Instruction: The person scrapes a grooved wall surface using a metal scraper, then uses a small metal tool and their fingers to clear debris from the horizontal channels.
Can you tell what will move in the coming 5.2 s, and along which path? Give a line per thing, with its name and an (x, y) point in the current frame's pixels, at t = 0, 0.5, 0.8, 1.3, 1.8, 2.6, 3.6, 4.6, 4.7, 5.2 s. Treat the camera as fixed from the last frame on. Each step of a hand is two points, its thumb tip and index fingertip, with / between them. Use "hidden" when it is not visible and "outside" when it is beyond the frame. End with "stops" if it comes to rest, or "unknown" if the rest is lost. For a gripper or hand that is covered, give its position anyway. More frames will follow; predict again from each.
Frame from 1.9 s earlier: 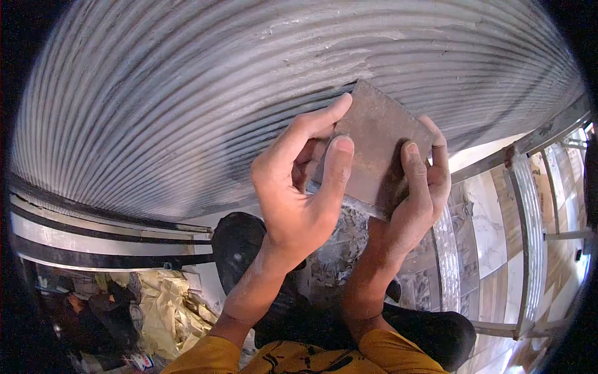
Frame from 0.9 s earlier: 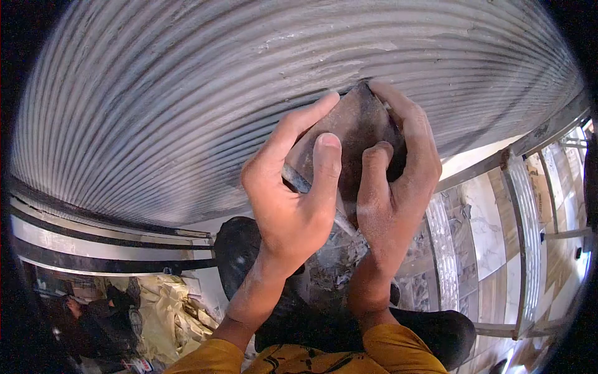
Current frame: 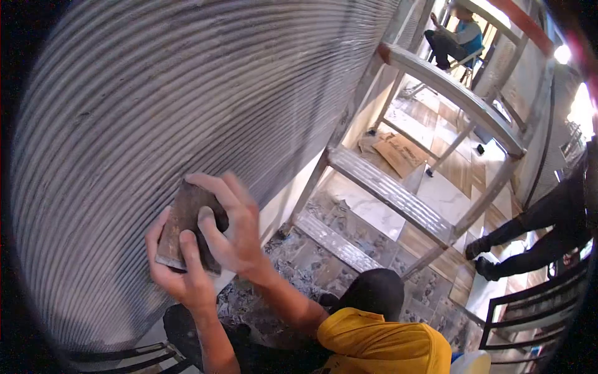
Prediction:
rusty metal scraper: (190, 224) (184, 257) (193, 255) (237, 232) (243, 221) (182, 236) (157, 241) (162, 232) stops
left hand: (188, 232)/(170, 212) (170, 256)/(158, 235) (180, 255)/(169, 236) (227, 228)/(220, 212) (233, 216)/(226, 201) (182, 234)/(169, 220) (158, 243)/(142, 234) (163, 234)/(146, 225) stops
right hand: (207, 213)/(199, 179) (307, 233)/(319, 190) (363, 227)/(374, 179) (538, 125)/(542, 86) (484, 138)/(484, 110) (269, 180)/(260, 158) (163, 208)/(158, 195) (173, 202)/(177, 197) stops

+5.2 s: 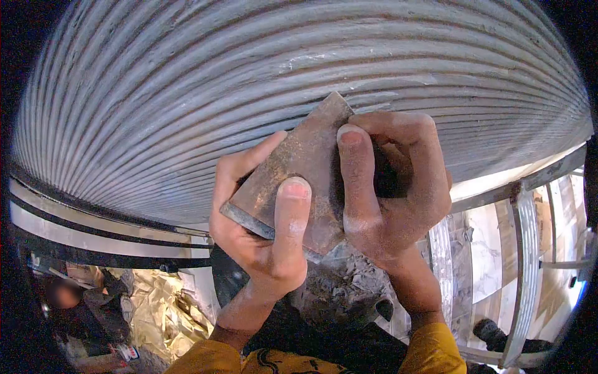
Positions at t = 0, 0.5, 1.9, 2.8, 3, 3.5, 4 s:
rusty metal scraper: (297, 176) (290, 178) (326, 190) (506, 66) (504, 66) (505, 67) (487, 63)
left hand: (299, 187)/(273, 146) (285, 189)/(262, 147) (314, 201)/(290, 137) (395, 169)/(398, 110) (395, 167)/(390, 104) (394, 167)/(380, 105) (386, 167)/(374, 105)
right hand: (353, 130)/(361, 127) (344, 130)/(352, 128) (369, 241)/(355, 207) (508, 106)/(533, 75) (511, 100)/(531, 73) (503, 104)/(529, 72) (491, 101)/(519, 71)

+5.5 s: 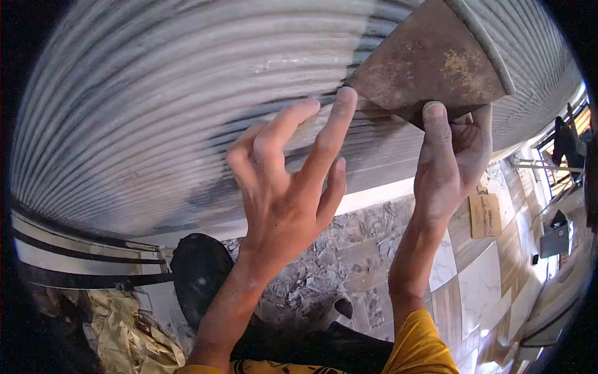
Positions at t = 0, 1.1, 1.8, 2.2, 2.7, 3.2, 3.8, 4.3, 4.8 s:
rusty metal scraper: (433, 67) (445, 74) (426, 86) (404, 107) (403, 118) (400, 127) (383, 159) (413, 149) (447, 135)
left hand: (330, 163)/(346, 107) (306, 107)/(323, 105) (312, 134)/(306, 108) (307, 132)/(302, 107) (312, 137)/(299, 109) (311, 140)/(301, 107) (339, 157)/(320, 123) (348, 153)/(339, 101) (345, 150)/(349, 103)
right hand: (436, 99)/(448, 73) (453, 105)/(479, 78) (424, 133)/(461, 103) (399, 143)/(426, 113) (389, 154)/(428, 121) (382, 150)/(402, 128) (369, 195)/(394, 149) (426, 164)/(450, 132) (461, 142)/(478, 126)

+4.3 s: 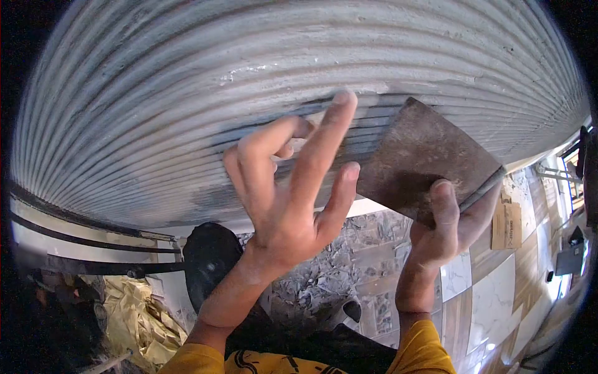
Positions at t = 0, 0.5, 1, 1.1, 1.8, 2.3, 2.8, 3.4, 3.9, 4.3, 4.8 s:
rusty metal scraper: (428, 163) (468, 153) (406, 137) (399, 138) (391, 140) (360, 143) (392, 151) (385, 142) (385, 145) (387, 160) (373, 144)
left hand: (347, 167)/(334, 108) (347, 162)/(348, 109) (303, 159)/(276, 107) (318, 164)/(292, 114) (324, 165)/(305, 120) (330, 170)/(289, 112) (320, 167)/(304, 124) (324, 162)/(306, 121) (327, 159)/(307, 114) (328, 168)/(291, 123) (320, 159)/(287, 115)
right hand: (440, 185)/(474, 143) (484, 164)/(506, 143) (418, 141)/(460, 133) (411, 146)/(451, 133) (400, 154)/(454, 127) (368, 158)/(412, 136) (405, 160)/(436, 139) (402, 145)/(429, 115) (401, 158)/(433, 129) (396, 172)/(435, 147) (388, 153)/(422, 135)

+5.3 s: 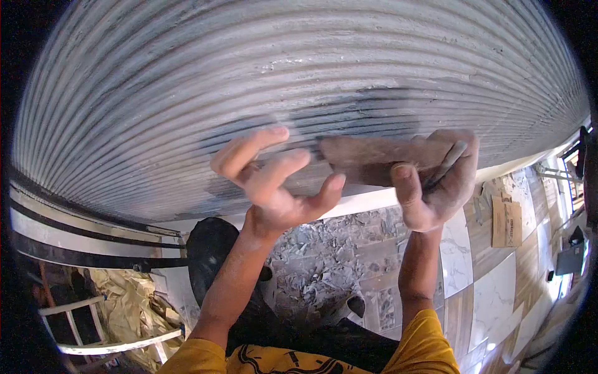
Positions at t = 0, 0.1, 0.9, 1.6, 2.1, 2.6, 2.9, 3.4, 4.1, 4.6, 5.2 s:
rusty metal scraper: (391, 161) (402, 169) (463, 79) (463, 64) (460, 64) (458, 59) (453, 57) (451, 59) (498, 118) (350, 201) (319, 173)
left hand: (339, 181)/(308, 152) (350, 184)/(306, 139) (366, 141)/(365, 107) (365, 137)/(363, 99) (358, 138)/(362, 106) (358, 135)/(362, 101) (358, 133)/(359, 99) (355, 138)/(361, 109) (370, 132)/(363, 100) (408, 297)/(346, 172) (329, 267)/(325, 225)
right hand: (395, 172)/(431, 140) (416, 177)/(440, 148) (463, 107)/(497, 84) (464, 92)/(503, 62) (466, 95)/(493, 60) (464, 88)/(499, 59) (460, 80)/(493, 51) (463, 87)/(485, 45) (498, 146)/(520, 121) (355, 221)/(375, 213) (378, 144)/(394, 98)

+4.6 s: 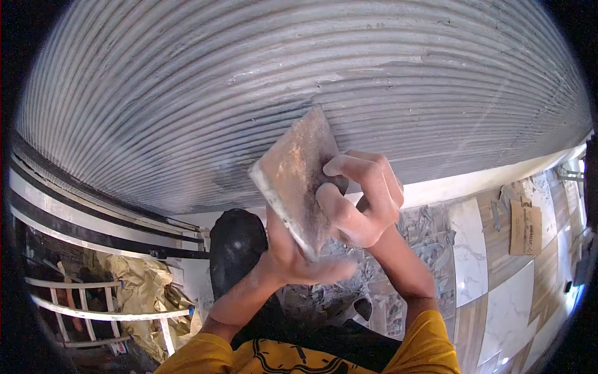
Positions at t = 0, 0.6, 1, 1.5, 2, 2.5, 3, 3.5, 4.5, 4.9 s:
rusty metal scraper: (299, 178) (270, 154) (273, 152) (277, 151) (259, 170) (237, 166) (238, 174) (255, 178) (333, 152) (351, 142)
thin gray strip of debris: hidden (319, 87) (319, 87) (319, 87) (319, 87) (341, 89) (371, 101) (448, 137) hidden hidden
left hand: (346, 271)/(298, 155) (289, 240)/(275, 196) (286, 217)/(274, 175) (291, 225)/(278, 166) (275, 228)/(273, 216) (237, 219)/(237, 204) (237, 228)/(239, 215) (252, 235)/(251, 222) (326, 176)/(317, 124) (343, 157)/(339, 114)
right hand: (316, 201)/(324, 190) (319, 129)/(335, 89) (324, 122)/(331, 87) (330, 122)/(331, 91) (339, 113)/(363, 106) (343, 96)/(357, 103) (360, 89)/(383, 100) (451, 138)/(457, 142) (369, 121)/(369, 104) (378, 107)/(378, 96)

